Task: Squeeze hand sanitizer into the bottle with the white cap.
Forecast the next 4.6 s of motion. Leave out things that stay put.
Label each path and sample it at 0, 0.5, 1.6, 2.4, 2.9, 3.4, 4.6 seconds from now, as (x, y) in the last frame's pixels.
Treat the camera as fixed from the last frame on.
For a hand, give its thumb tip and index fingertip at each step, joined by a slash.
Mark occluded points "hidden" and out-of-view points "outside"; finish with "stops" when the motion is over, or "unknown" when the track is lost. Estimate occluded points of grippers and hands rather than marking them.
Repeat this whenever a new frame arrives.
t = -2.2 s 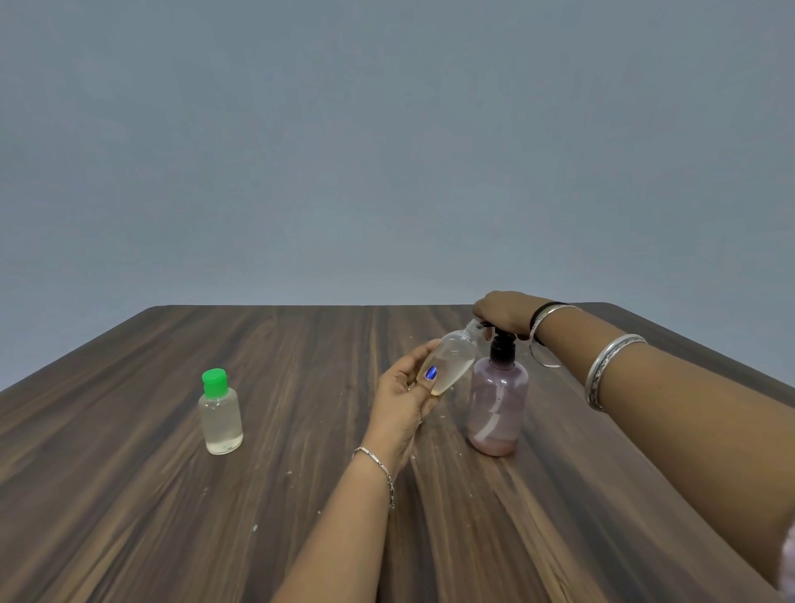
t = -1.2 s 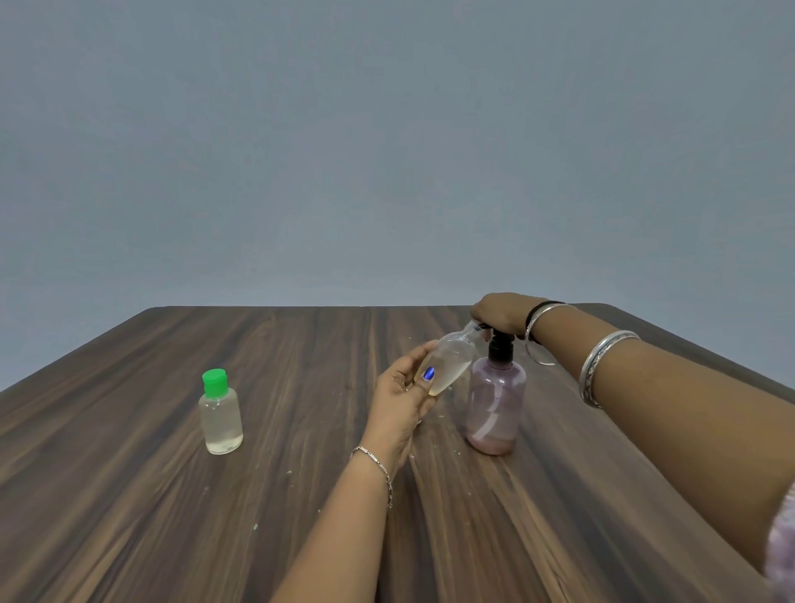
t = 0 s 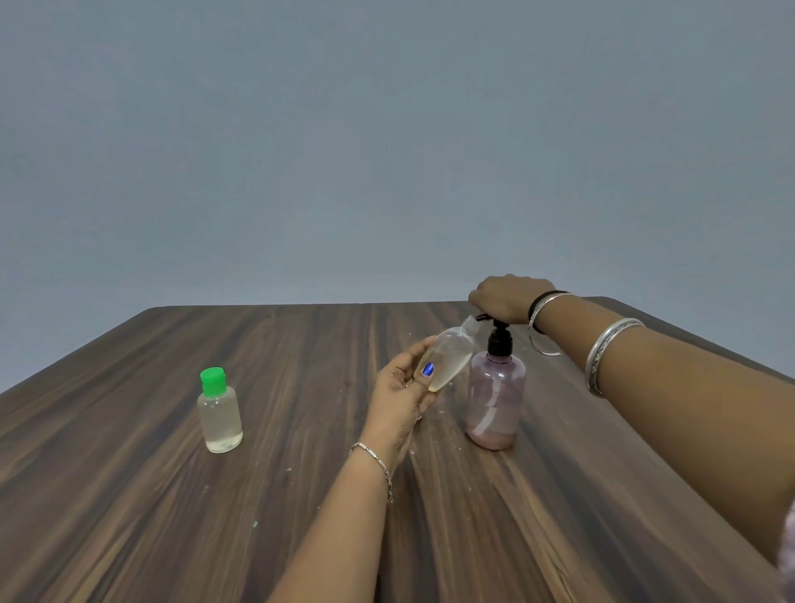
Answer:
right hand: (482, 297)/(491, 313) (485, 316)/(489, 320) (482, 298)/(491, 311) (479, 299)/(489, 312) (486, 309)/(488, 312) stops

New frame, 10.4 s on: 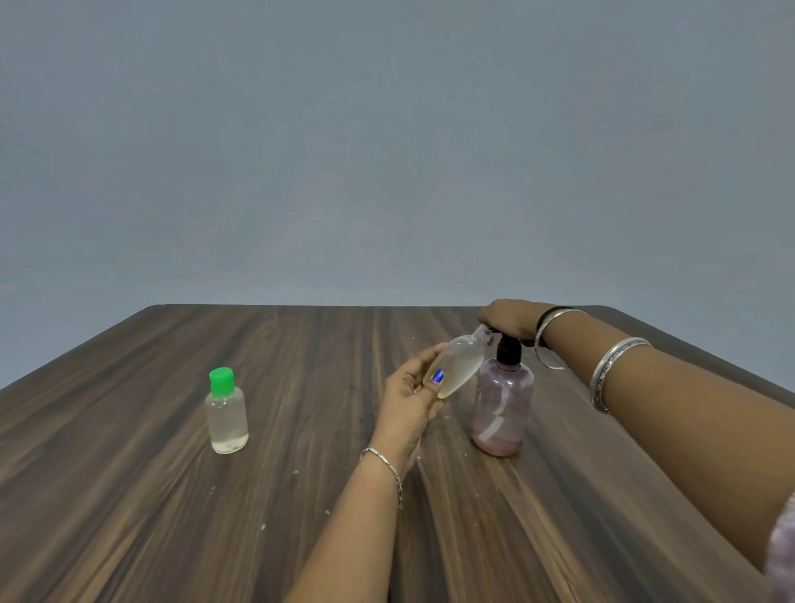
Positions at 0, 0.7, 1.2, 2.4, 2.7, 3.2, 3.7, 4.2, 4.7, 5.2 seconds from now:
right hand: (496, 327)/(499, 327) (491, 306)/(499, 314) (496, 325)/(499, 322) (500, 326)/(499, 323) (491, 313)/(496, 315) (493, 315)/(498, 324) (486, 317)/(488, 327) (485, 303)/(495, 317) (498, 325)/(499, 322) (487, 304)/(496, 316)

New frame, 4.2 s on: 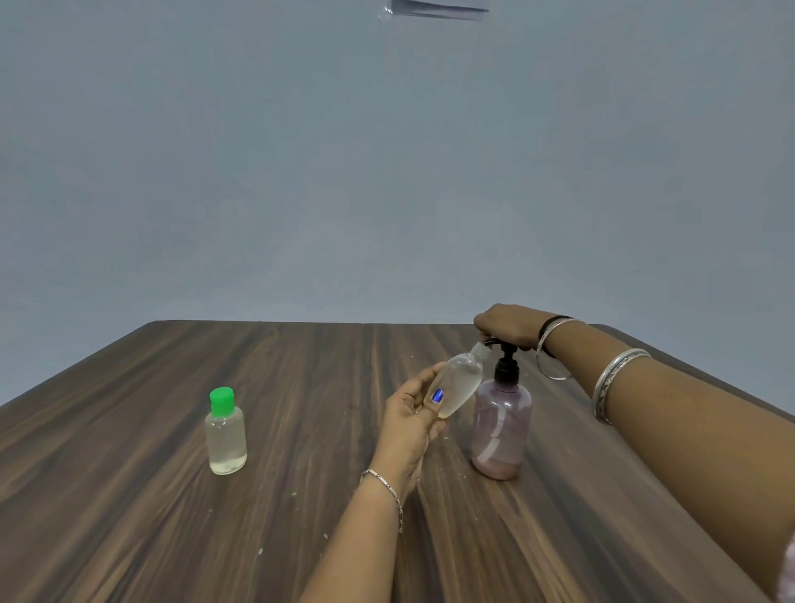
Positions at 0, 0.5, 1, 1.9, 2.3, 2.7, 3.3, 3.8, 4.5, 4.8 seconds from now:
right hand: (482, 324)/(492, 337) (495, 346)/(496, 342) (485, 325)/(493, 337) (487, 325)/(495, 339) (487, 325)/(495, 340) (493, 348)/(495, 345) (482, 329)/(491, 340) (483, 341)/(489, 350) (491, 340)/(493, 341) (490, 344)/(494, 345)

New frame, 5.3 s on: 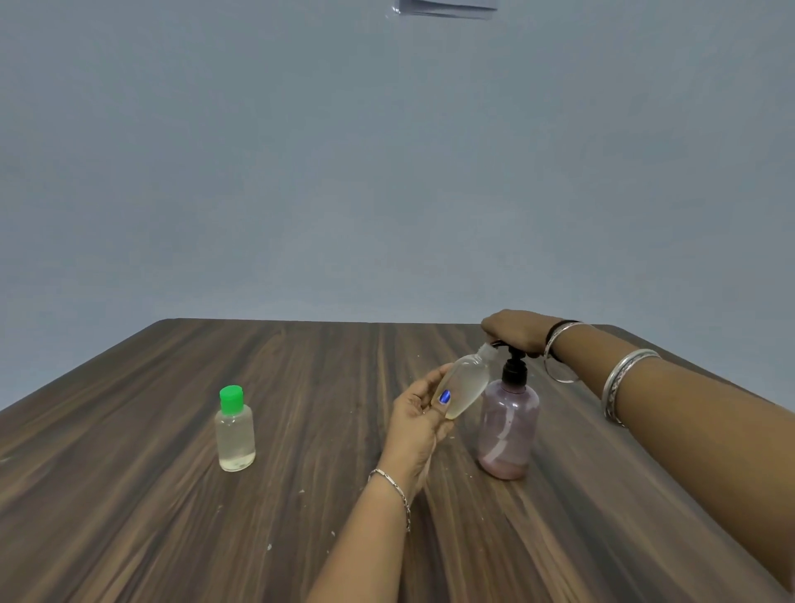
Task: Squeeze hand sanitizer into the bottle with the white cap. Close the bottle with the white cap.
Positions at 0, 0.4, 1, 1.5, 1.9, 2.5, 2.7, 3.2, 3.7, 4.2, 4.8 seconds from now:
small clear oval plastic bottle: (465, 383) (468, 386) (467, 384) (464, 386) (463, 384) (461, 385) (460, 385) (423, 366) (420, 368) (391, 398) (369, 420)
left hand: (455, 397)/(459, 370) (457, 401)/(462, 373) (454, 400)/(461, 372) (454, 398)/(458, 372) (456, 398)/(458, 370) (455, 398)/(455, 369) (454, 400)/(455, 370) (425, 389)/(416, 357) (419, 382)/(413, 358) (393, 396)/(388, 365) (370, 415)/(367, 388)
right hand: (497, 332)/(504, 336) (498, 344)/(502, 345) (491, 325)/(503, 330) (499, 344)/(502, 342) (492, 325)/(502, 330) (492, 343)/(495, 346) (492, 325)/(491, 342) (469, 344)/(466, 332) (414, 376)/(425, 351) (385, 410)/(392, 377) (417, 437)/(407, 429)

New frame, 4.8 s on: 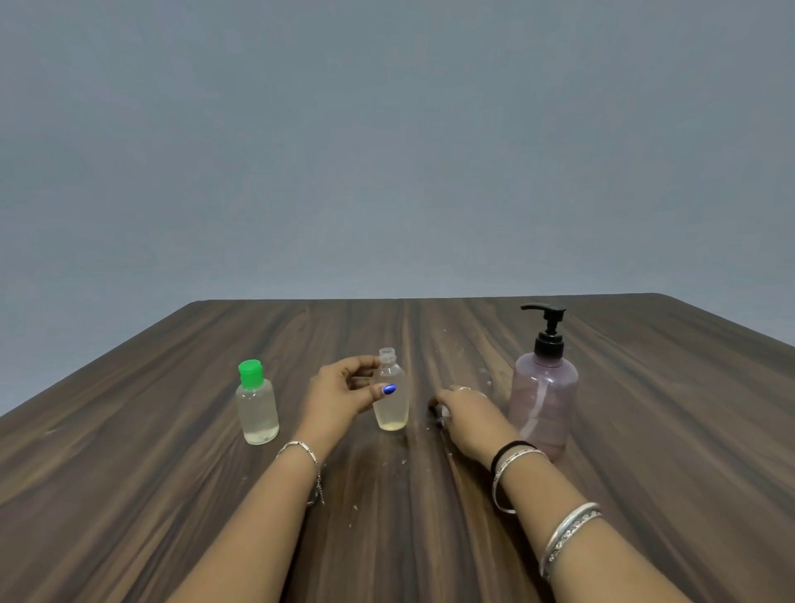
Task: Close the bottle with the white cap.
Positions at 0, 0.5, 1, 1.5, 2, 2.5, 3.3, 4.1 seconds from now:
small clear oval plastic bottle: (390, 393) (409, 406) (417, 410) stops
small white bottle cap: (442, 413) (442, 357) (432, 350) (434, 354) (427, 360) (419, 370) (412, 366) (412, 369)
left hand: (390, 388)/(387, 361) (412, 403)/(408, 373) stops
right hand: (442, 411)/(431, 404) (434, 353)/(425, 344) (433, 348)/(437, 338) (431, 350)/(430, 339) (428, 359)/(409, 338) (417, 368)/(406, 351) (417, 358)/(404, 354) (405, 370)/(395, 355)

